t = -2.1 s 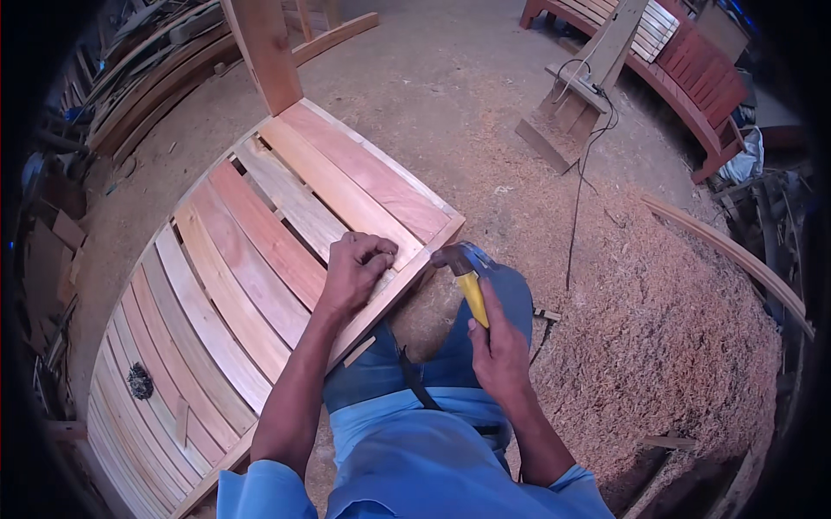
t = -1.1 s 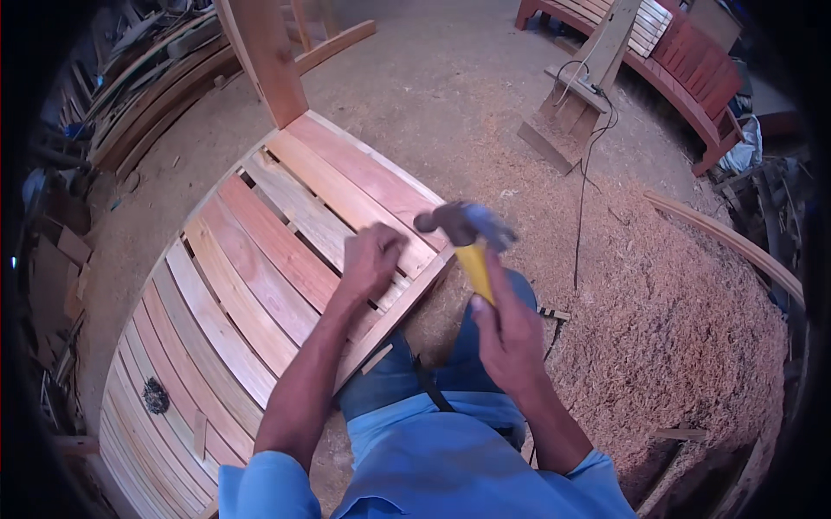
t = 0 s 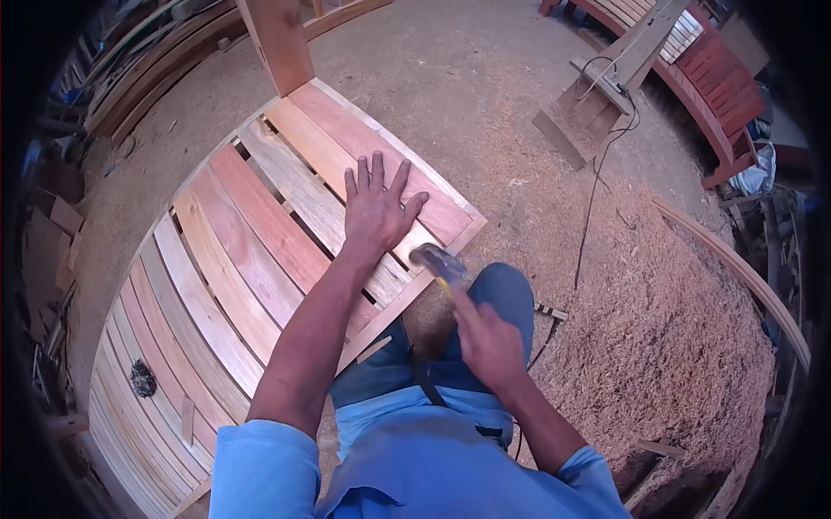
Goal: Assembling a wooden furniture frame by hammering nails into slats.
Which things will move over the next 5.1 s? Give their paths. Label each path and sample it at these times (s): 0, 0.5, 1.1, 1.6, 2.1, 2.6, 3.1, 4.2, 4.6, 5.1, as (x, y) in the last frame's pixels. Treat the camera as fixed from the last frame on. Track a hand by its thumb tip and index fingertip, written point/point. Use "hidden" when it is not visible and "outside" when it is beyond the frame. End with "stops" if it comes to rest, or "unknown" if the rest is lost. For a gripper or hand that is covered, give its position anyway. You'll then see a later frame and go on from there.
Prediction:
claw hammer with yellow and black handle: (444, 282) (493, 271) (468, 264) (471, 268) (477, 256) (465, 268) (458, 275) (497, 302) (428, 303) (500, 325)
left hand: (424, 194)/(403, 158) (422, 192)/(402, 157) (426, 193)/(404, 157) (296, 231)/(274, 213) (138, 369)/(140, 367) (127, 371)/(128, 367) (368, 284)/(370, 278) (371, 233)/(368, 218) (388, 212)/(362, 180) (388, 205)/(364, 175)
right hand: (468, 324)/(463, 283) (486, 309)/(505, 260) (474, 303)/(480, 261) (477, 296)/(481, 258) (489, 280)/(488, 245) (472, 292)/(479, 257) (462, 313)/(474, 266) (486, 348)/(507, 294) (442, 339)/(441, 301) (476, 351)/(500, 299)

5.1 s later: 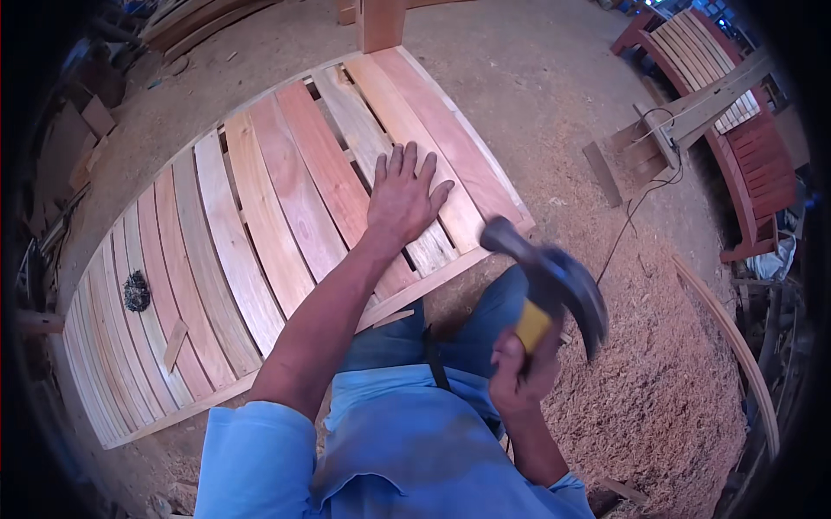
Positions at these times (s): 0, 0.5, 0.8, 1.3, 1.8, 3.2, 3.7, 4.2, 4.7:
claw hammer with yellow and black handle: (536, 318) (460, 296) (519, 306) (494, 280) (485, 275) (447, 304) (427, 308) (611, 315) (547, 353)
left hand: (446, 185)/(429, 151) (447, 186)/(429, 152) (450, 185)/(432, 149) (426, 182)/(413, 150) (130, 286)/(130, 288) (384, 292)/(383, 284) (387, 293)/(385, 285) (375, 199)/(364, 177) unknown
right hand: (507, 338)/(542, 293) (471, 335)/(474, 302) (515, 328)/(548, 293) (494, 307)/(506, 270) (487, 306)/(497, 267) (457, 343)/(464, 301) (447, 351)/(443, 309) (522, 348)/(553, 286) (493, 372)/(490, 363)

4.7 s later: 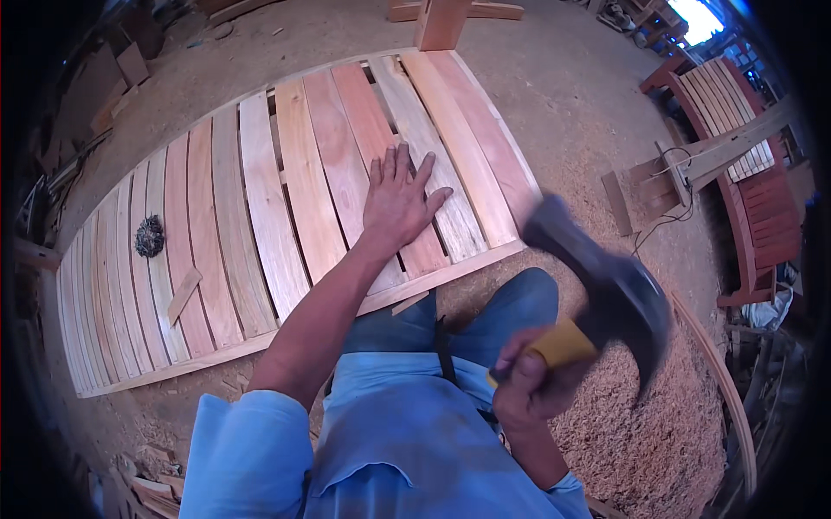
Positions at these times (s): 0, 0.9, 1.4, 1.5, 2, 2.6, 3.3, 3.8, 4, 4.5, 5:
claw hammer with yellow and black handle: (574, 337) (469, 287) (477, 292) (477, 294) (463, 284) (438, 300) (431, 302) (447, 293) (449, 305) (410, 301) (436, 299)
right hand: (524, 350)/(520, 344) (475, 323)/(484, 287) (478, 325)/(485, 291) (480, 324)/(487, 287) (473, 318)/(477, 279) (445, 343)/(447, 307) (444, 342)/(443, 300) (450, 341)/(455, 287) (455, 339)/(452, 303) (431, 335)/(427, 294) (443, 341)/(453, 286)

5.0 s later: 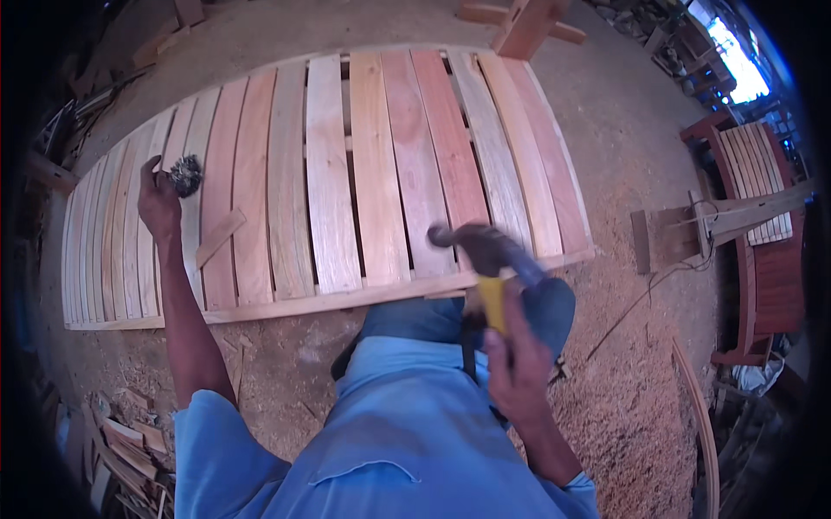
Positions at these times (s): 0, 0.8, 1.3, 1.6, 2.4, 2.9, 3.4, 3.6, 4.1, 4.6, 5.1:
claw hammer with yellow and black handle: (492, 292) (480, 305) (443, 296) (415, 298) (465, 272) (451, 259) (446, 269) (452, 263) (439, 228) (503, 245) (440, 233)
small metal nail: hidden (341, 260) (376, 276) (372, 281) hidden hidden hidden hidden hidden hidden hidden
left hand: (161, 175)/(164, 162) (336, 272)/(337, 257) (374, 284)/(374, 276) (375, 287)/(373, 279) (396, 118)/(360, 87) (386, 112)/(361, 83) (381, 70)/(364, 54) (390, 58)/(369, 48) (382, 62)/(367, 54) (379, 54)/(364, 47) (373, 62)/(360, 52)
right hand: (490, 334)/(511, 282) (480, 339)/(483, 303) (455, 338)/(454, 292) (442, 343)/(432, 301) (464, 294)/(475, 256) (450, 282)/(459, 246) (444, 292)/(452, 259) (453, 283)/(461, 254) (434, 250)/(451, 219) (494, 259)/(510, 240) (433, 258)/(450, 224)

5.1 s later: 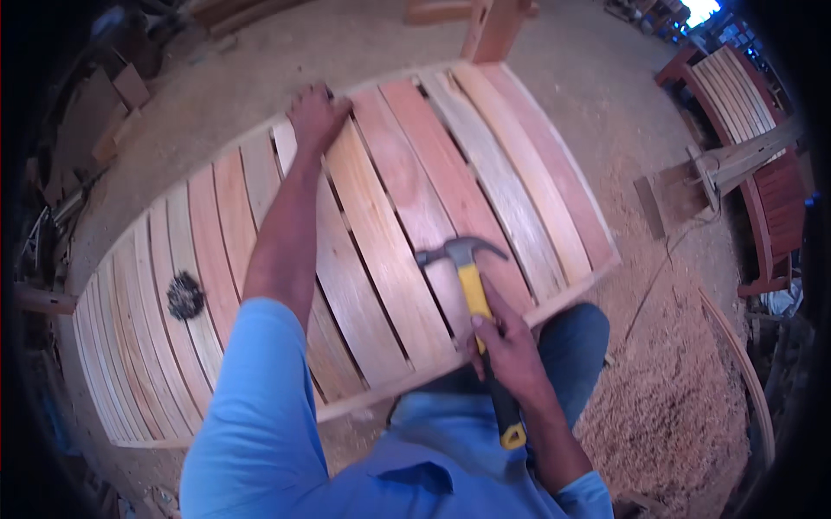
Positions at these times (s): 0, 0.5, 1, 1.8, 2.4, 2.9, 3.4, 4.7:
claw hammer with yellow and black handle: (474, 291) (498, 334) (529, 343) (544, 380) (472, 361) (485, 381) (449, 366) (479, 304)
small flat wood offcut: (246, 349) (246, 349) (246, 349) (246, 349) (246, 349) (246, 349) (246, 349) (257, 336)
left hand: (344, 103)/(326, 94) (350, 99)/(332, 89) (377, 160)/(341, 133) (380, 167)/(341, 141) (377, 168)/(337, 143) (380, 190)/(341, 164) (376, 189)/(340, 164) (247, 372)/(238, 361)
right hand: (474, 320)/(480, 276) (497, 368)/(504, 317) (529, 379)/(539, 334) (528, 400)/(543, 363) (490, 397)/(486, 358) (496, 396)/(490, 368) (501, 381)/(470, 362) (469, 332)/(489, 299)

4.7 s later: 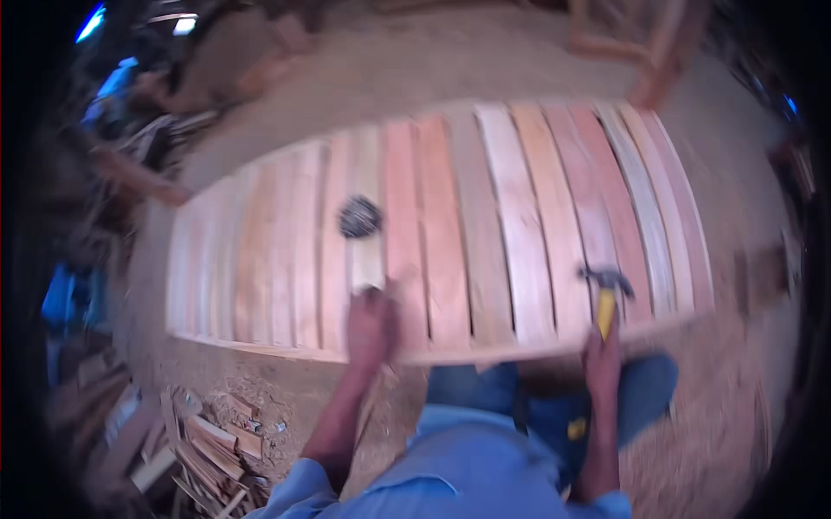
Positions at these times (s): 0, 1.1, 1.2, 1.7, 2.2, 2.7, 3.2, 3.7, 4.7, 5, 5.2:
claw hammer with yellow and black handle: (605, 309) (601, 307) (598, 307) (601, 311) (601, 300) (602, 297) (595, 347) (543, 370) (527, 363) (702, 481) (631, 420)
small flat wood offcut: (396, 285) (394, 396) (394, 396) (394, 396) (394, 396) (394, 396) (394, 396) (394, 396) (394, 396) hidden hidden
small metal nail: hidden hidden hidden hidden hidden hidden (465, 306) (499, 331) (492, 327) hidden hidden
left hand: (388, 309)/(384, 297) (346, 210)/(345, 207) (339, 204)/(338, 201) (342, 204)/(344, 206) (346, 203)/(341, 201) (366, 233)/(368, 223) (457, 317)/(462, 303) (495, 336)/(494, 329) (495, 337)/(495, 328) (514, 243)/(502, 212) (529, 248)/(513, 209)
right hand: (593, 329)/(612, 308) (586, 326)/(609, 308) (586, 321)/(610, 301) (589, 327)/(612, 306) (590, 316)/(611, 295) (591, 314)/(610, 292) (579, 370)/(608, 336) (537, 404)/(554, 368) (533, 399)/(543, 360) (623, 483)/(665, 443) (569, 432)/(601, 400)

